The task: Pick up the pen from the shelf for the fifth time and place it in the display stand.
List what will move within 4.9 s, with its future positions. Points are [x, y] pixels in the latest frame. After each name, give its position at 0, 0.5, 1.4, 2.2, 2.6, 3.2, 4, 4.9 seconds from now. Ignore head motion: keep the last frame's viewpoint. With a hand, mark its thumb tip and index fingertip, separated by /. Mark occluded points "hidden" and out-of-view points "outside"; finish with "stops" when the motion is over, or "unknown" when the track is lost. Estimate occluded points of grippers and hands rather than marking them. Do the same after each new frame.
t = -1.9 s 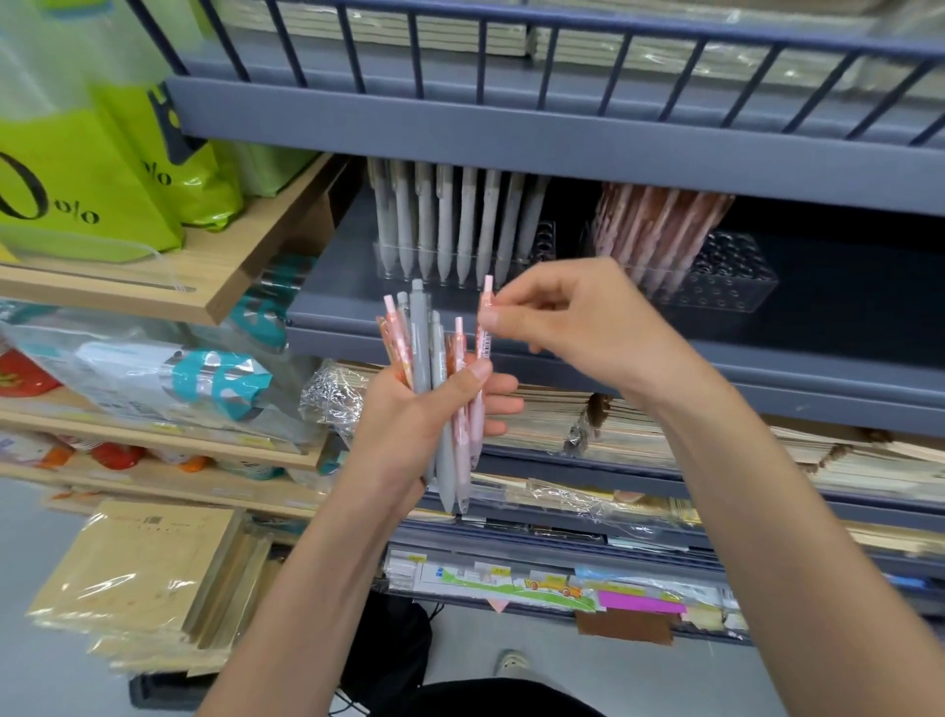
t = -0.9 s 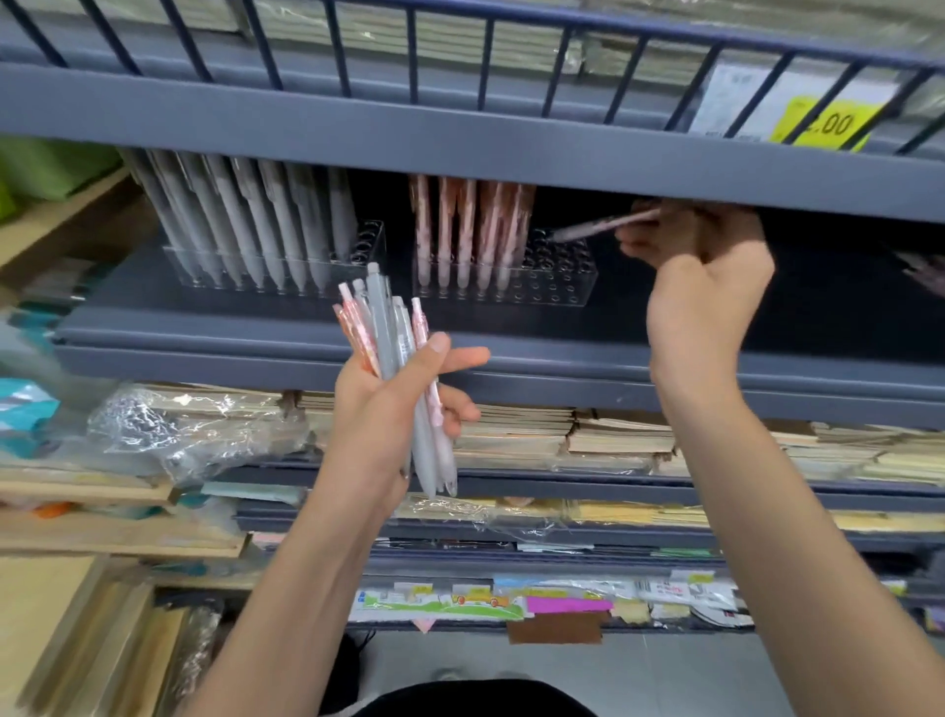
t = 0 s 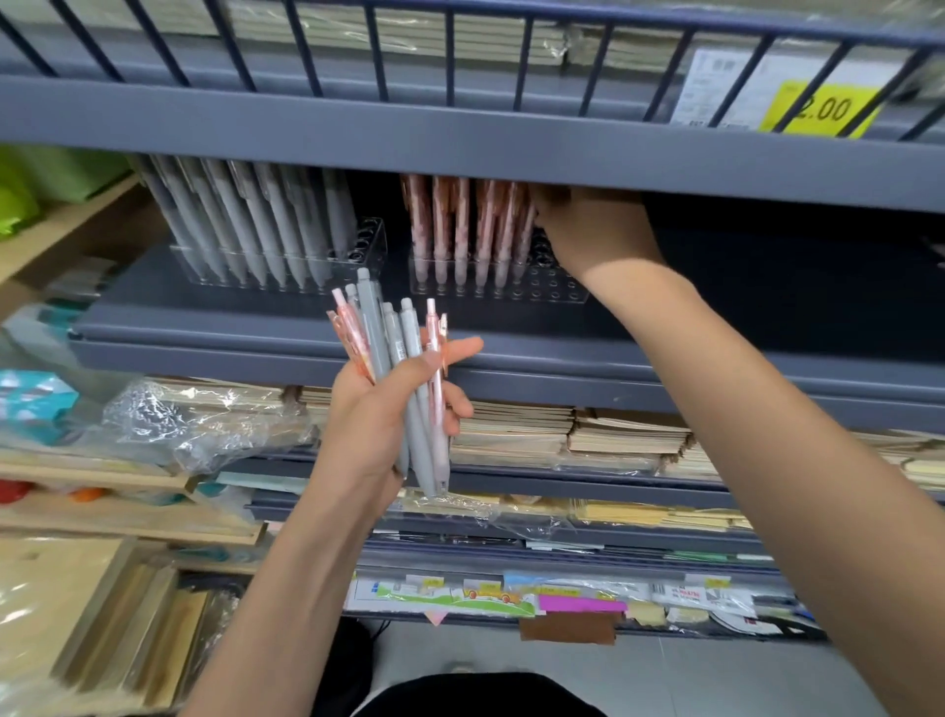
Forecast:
bunch of gray and pink pens: [402, 380] [436, 375] [408, 374] [289, 393] [208, 394] [187, 405] [132, 433] [202, 411]
pink patterned pen: [439, 392] [481, 389] [536, 230] hidden hidden hidden hidden hidden
light gray pen: hidden [467, 387] [427, 395] [329, 408] [257, 406] [248, 332] [309, 212] [322, 225]
gray pen: hidden hidden hidden [300, 423] [222, 430] [206, 438] [152, 465] [233, 433]
pink patterned pen: [359, 346] [405, 342] [384, 337] [261, 352] [181, 353] [161, 365] [105, 394] [173, 381]
left hand: [438, 355]/[461, 342] [486, 351]/[494, 330] [444, 346]/[433, 351] [327, 357]/[350, 369] [261, 364]/[269, 380] [220, 374]/[256, 386] [173, 382]/[174, 407] [227, 381]/[257, 378]
right hand: [542, 171]/[537, 175] [488, 312]/[489, 320] [577, 181]/[568, 182] unknown

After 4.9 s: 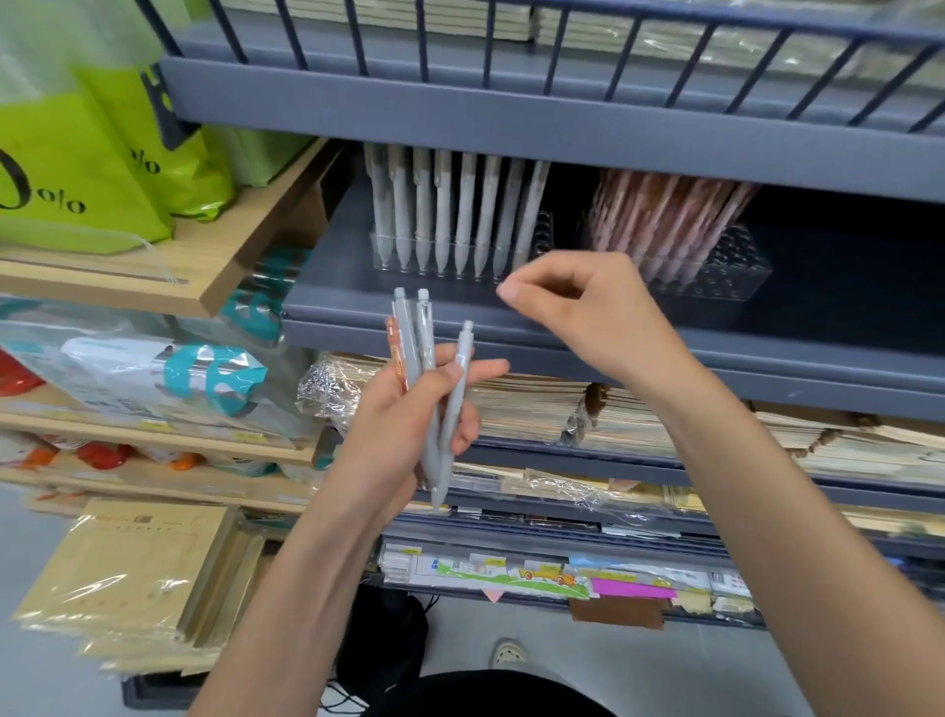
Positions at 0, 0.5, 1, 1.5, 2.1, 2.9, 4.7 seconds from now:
bunch of gray and pink pens: [424, 392] [477, 372] [460, 360] [397, 381] [387, 380] [492, 374] [428, 372]
gray pen: [452, 412] [543, 351] [644, 222] [559, 192] [552, 211] hidden hidden
gray pen: hidden [492, 370] [476, 360] [414, 376] [403, 377] [527, 355] [554, 197]
gray pen: hidden hidden hidden [397, 383] [388, 380] [495, 378] [445, 367]
pink patterned pen: [399, 362] [461, 347] [446, 341] [377, 351] [364, 357] [471, 354] [403, 361]
left hand: [450, 364]/[467, 363] [514, 350]/[519, 359] [497, 328]/[485, 346] [419, 352]/[409, 355] [404, 347]/[413, 356] [508, 345]/[520, 363] [435, 353]/[449, 360]
right hand: [503, 286]/[499, 292] [578, 276]/[575, 284] [661, 233]/[663, 211] [585, 177]/[573, 198] [576, 194]/[551, 228] [562, 287]/[557, 292] [544, 227]/[525, 235]

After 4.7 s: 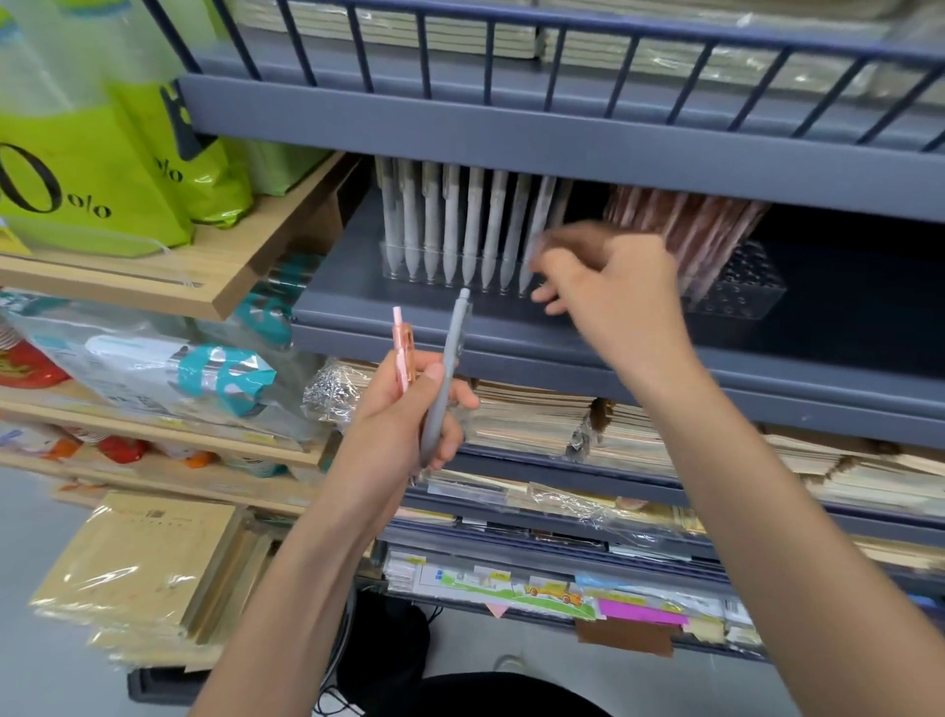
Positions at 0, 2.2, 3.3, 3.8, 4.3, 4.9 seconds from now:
gray pen: [446, 377] [559, 223] hidden hidden hidden hidden
pink patterned pen: [405, 370] [421, 375] [860, 243] [790, 234] [736, 227] hidden
left hand: [436, 362]/[450, 369] [416, 374]/[435, 367] [698, 376]/[657, 340] [702, 380]/[659, 336] [697, 381]/[657, 336] [604, 434]/[630, 442]
right hand: [548, 240]/[529, 248] [593, 202]/[586, 215] [933, 240]/[924, 234] unknown

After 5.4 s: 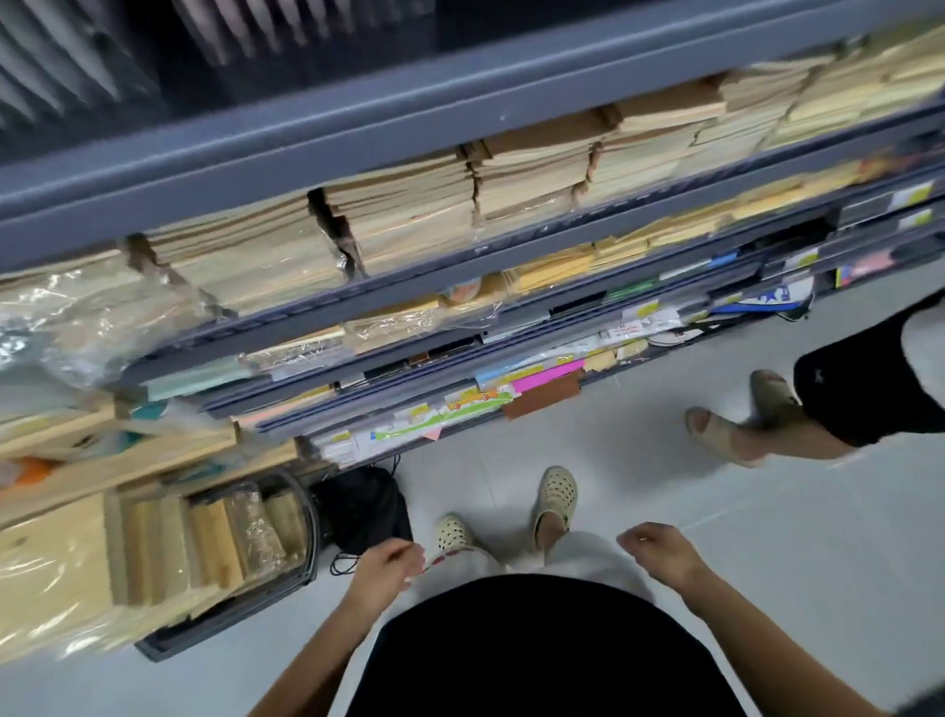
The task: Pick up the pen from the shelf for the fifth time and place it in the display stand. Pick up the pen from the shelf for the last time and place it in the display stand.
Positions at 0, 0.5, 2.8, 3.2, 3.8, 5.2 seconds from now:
left hand: [415, 556]/[424, 560] [551, 481]/[562, 484] outside outside outside outside
right hand: [617, 540]/[619, 548] [765, 512]/[758, 513] outside outside outside outside

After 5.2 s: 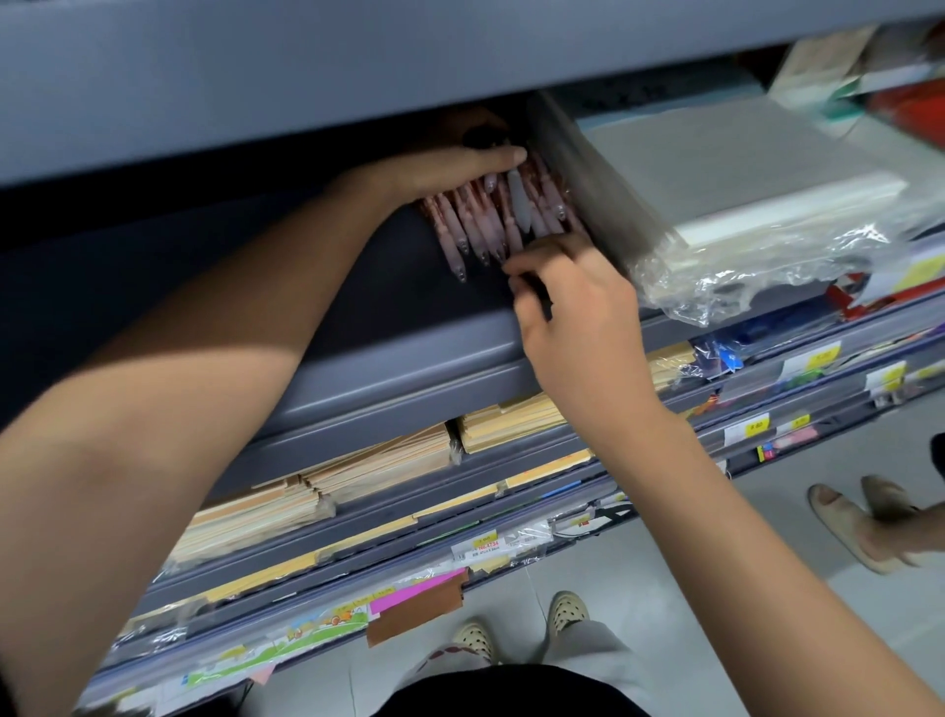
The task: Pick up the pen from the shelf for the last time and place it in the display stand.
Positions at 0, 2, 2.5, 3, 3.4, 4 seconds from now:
left hand: [523, 153]/[511, 137] [514, 134]/[506, 131] [547, 167]/[535, 132] [540, 144]/[534, 141] [517, 129]/[511, 128] [519, 163]/[524, 155]
right hand: [526, 286]/[516, 267] [534, 277]/[534, 273] [546, 287]/[557, 308] [531, 264]/[537, 200] [562, 205]/[541, 199] [575, 276]/[553, 251]

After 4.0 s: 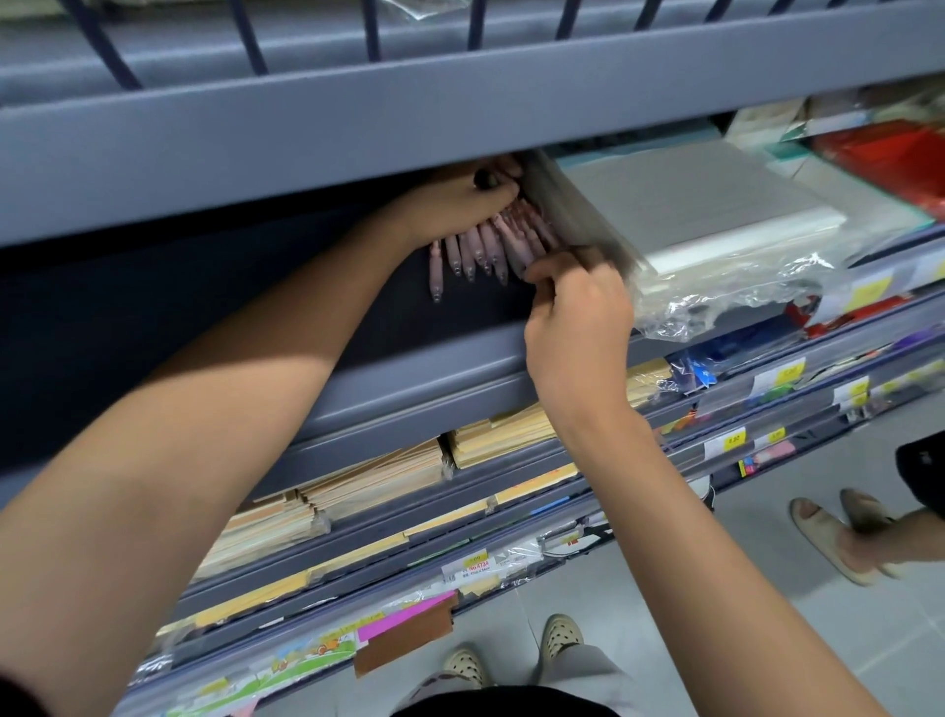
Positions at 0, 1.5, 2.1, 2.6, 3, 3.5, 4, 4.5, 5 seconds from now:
bunch of mostly pink pens: [484, 229] [497, 232] [458, 230] [426, 228] [383, 304] outside hidden hidden outside
pink patterned pen: hidden [576, 248] [576, 248] [563, 257] [551, 264] [480, 525] outside outside outside
left hand: [506, 195]/[510, 188] [533, 250]/[500, 270] unknown
right hand: [559, 298]/[538, 275] [597, 307]/[581, 321] [594, 300]/[575, 299] [541, 230]/[527, 219] [533, 289]/[541, 307] [455, 520]/[465, 562] outside outside outside

